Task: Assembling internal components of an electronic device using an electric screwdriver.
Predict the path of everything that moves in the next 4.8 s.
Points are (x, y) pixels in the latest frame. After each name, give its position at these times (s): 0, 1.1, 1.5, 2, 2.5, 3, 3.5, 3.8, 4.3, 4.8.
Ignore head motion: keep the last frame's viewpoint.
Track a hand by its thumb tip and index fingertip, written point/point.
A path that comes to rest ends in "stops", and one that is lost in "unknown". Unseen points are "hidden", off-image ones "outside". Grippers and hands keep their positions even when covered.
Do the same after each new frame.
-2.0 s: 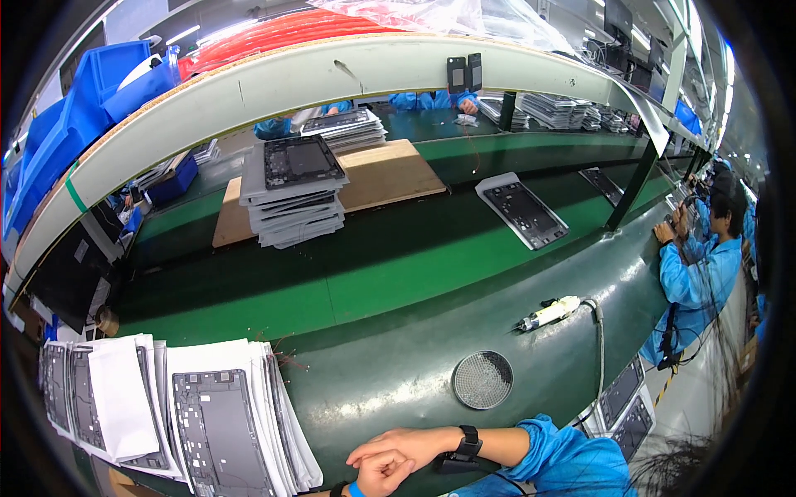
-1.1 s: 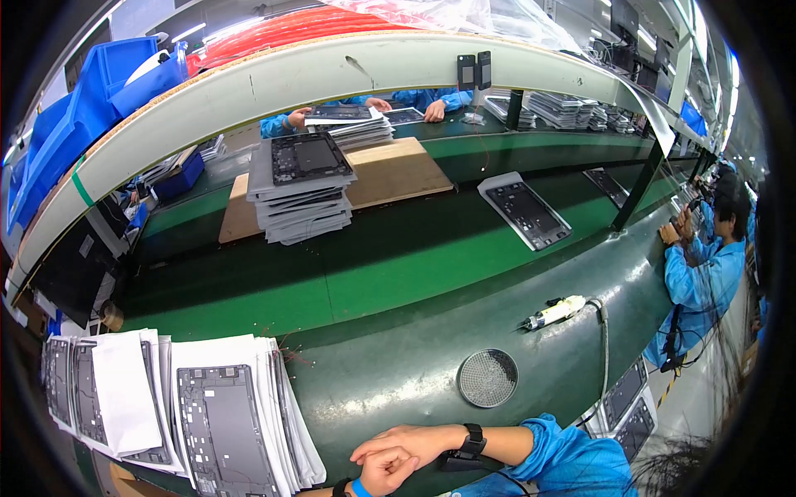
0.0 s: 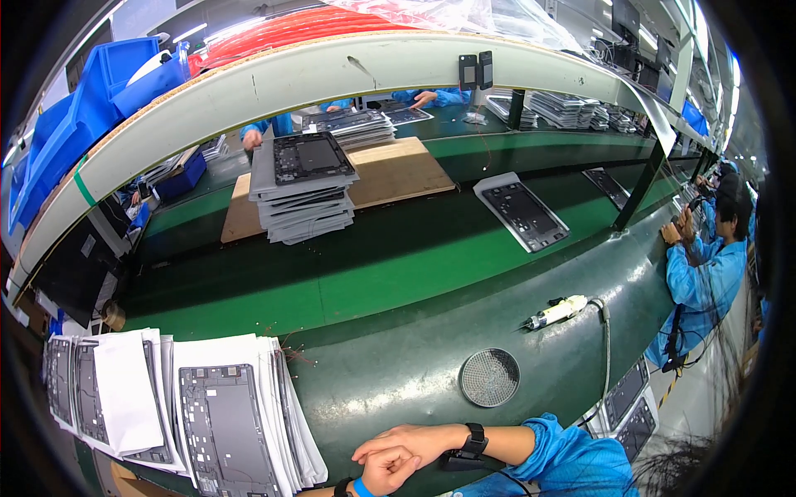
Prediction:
left hand: (414, 459)/(415, 458) (408, 460)/(414, 457) (399, 450)/(404, 447) (401, 439)/(401, 434) (409, 451)/(397, 439) (409, 452)/(404, 440) (415, 453)/(413, 446) (413, 455)/(413, 448) (403, 452)/(410, 453) (416, 456)/(415, 449)
right hand: (399, 472)/(358, 458) (400, 476)/(358, 461) (399, 472)/(358, 458) (406, 426)/(379, 398) (507, 491)/(481, 496) (535, 455)/(469, 466) outside outside (556, 481)/outside (558, 360)/(554, 361)

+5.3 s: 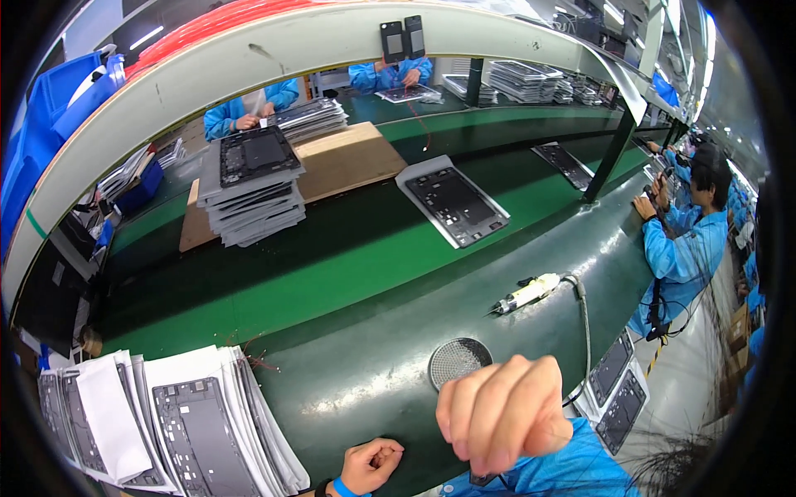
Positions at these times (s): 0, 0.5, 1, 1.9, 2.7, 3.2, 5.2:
left hand: (397, 453)/(398, 450) (396, 459)/(393, 447) (404, 452)/(406, 446) (400, 460)/(396, 450) (405, 451)/(406, 444) (399, 453)/(401, 447) (412, 457)/(415, 453)
right hand: (558, 436)/(498, 462) (501, 456)/(465, 470) (491, 434)/(516, 436) (446, 494)/(436, 491) (451, 447)/(440, 459) outside (409, 270)/(416, 261)

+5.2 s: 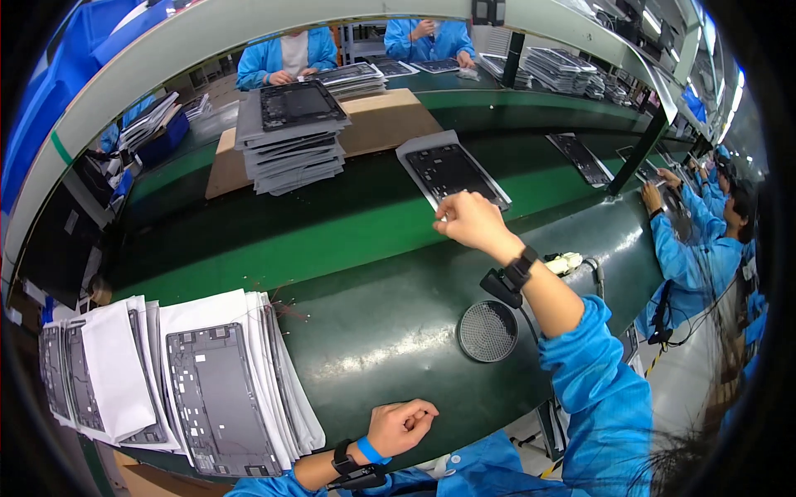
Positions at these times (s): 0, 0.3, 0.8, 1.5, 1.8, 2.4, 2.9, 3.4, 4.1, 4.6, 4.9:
dark tablet housing on white protective sleeve: (454, 176) (440, 175) (436, 175) (440, 178) (440, 179) (434, 181) (411, 258) (405, 389) (399, 396) stops
left hand: (427, 417)/(431, 413) (430, 412)/(433, 407) (432, 411)/(435, 406) (435, 411)/(438, 407) (435, 410)/(438, 406) (433, 413)/(436, 407) (376, 387)/(388, 374) (365, 453)/(380, 445) (383, 474)/(400, 487) (367, 451)/(372, 437) (393, 370)/(392, 338)
right hand: (443, 223)/(448, 216) (443, 223)/(447, 215) (444, 208)/(445, 204) (494, 198)/(510, 198) (490, 198)/(502, 195) (488, 197)/(490, 200) (476, 276)/(471, 278) (482, 447)/(471, 433) (474, 449)/(470, 455) (553, 366)/(548, 371) (582, 270)/(576, 271)

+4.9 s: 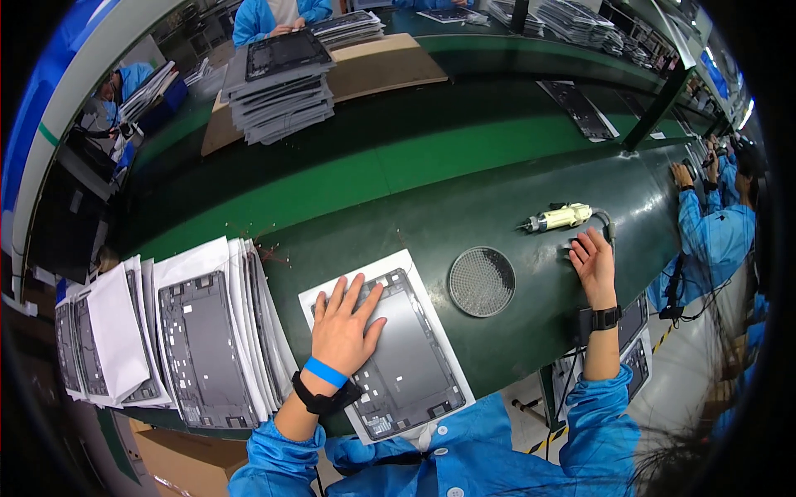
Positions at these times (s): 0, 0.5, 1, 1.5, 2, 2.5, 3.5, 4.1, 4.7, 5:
cream corded electric screwdriver: (558, 219) (583, 214) (585, 198) (501, 250) (466, 258) (456, 262) (405, 264) (400, 268) (450, 284) (464, 276)
left hand: (379, 322)/(378, 288) (398, 333)/(401, 300) (408, 338)/(411, 303) (406, 342)/(409, 304) (410, 345)/(411, 308) stops
right hand: (593, 228)/(587, 230) (652, 199)/(638, 193) (623, 189)/(587, 179) (621, 307)/(536, 255) (558, 310)/(496, 263) (550, 318)/(491, 267) (530, 307)/(444, 250) (515, 316)/(435, 259) (547, 348)/(495, 274) (562, 333)/(496, 268)

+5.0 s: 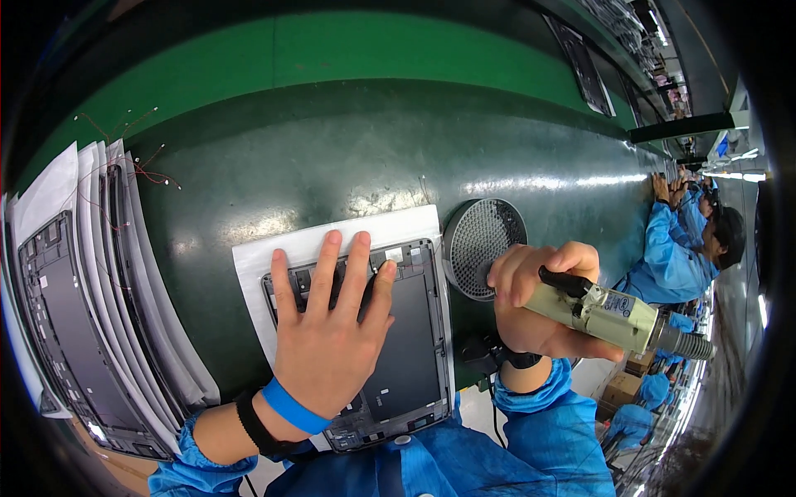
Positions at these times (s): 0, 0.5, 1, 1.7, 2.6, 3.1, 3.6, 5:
dark tablet housing on white protective sleeve: (361, 340) (361, 340) (361, 340) (361, 340) (361, 340) (361, 340) (347, 300) (71, 331)
cream corded electric screwdriver: (591, 311) (612, 333) (551, 321) (518, 302) (612, 190) (570, 181) stops
left hand: (379, 325)/(383, 273) (382, 321)/(385, 272) (388, 319)/(382, 278) (386, 316)/(379, 277) (382, 314)/(379, 261) (306, 424)/(312, 384) (308, 410)/(305, 386) (86, 443)/(80, 406)
right hand: (619, 372)/(560, 262) (636, 391)/(596, 275) (605, 399)/(488, 250) (582, 379)/(448, 243) (643, 191)/(615, 164) (601, 176)/(576, 158) stops

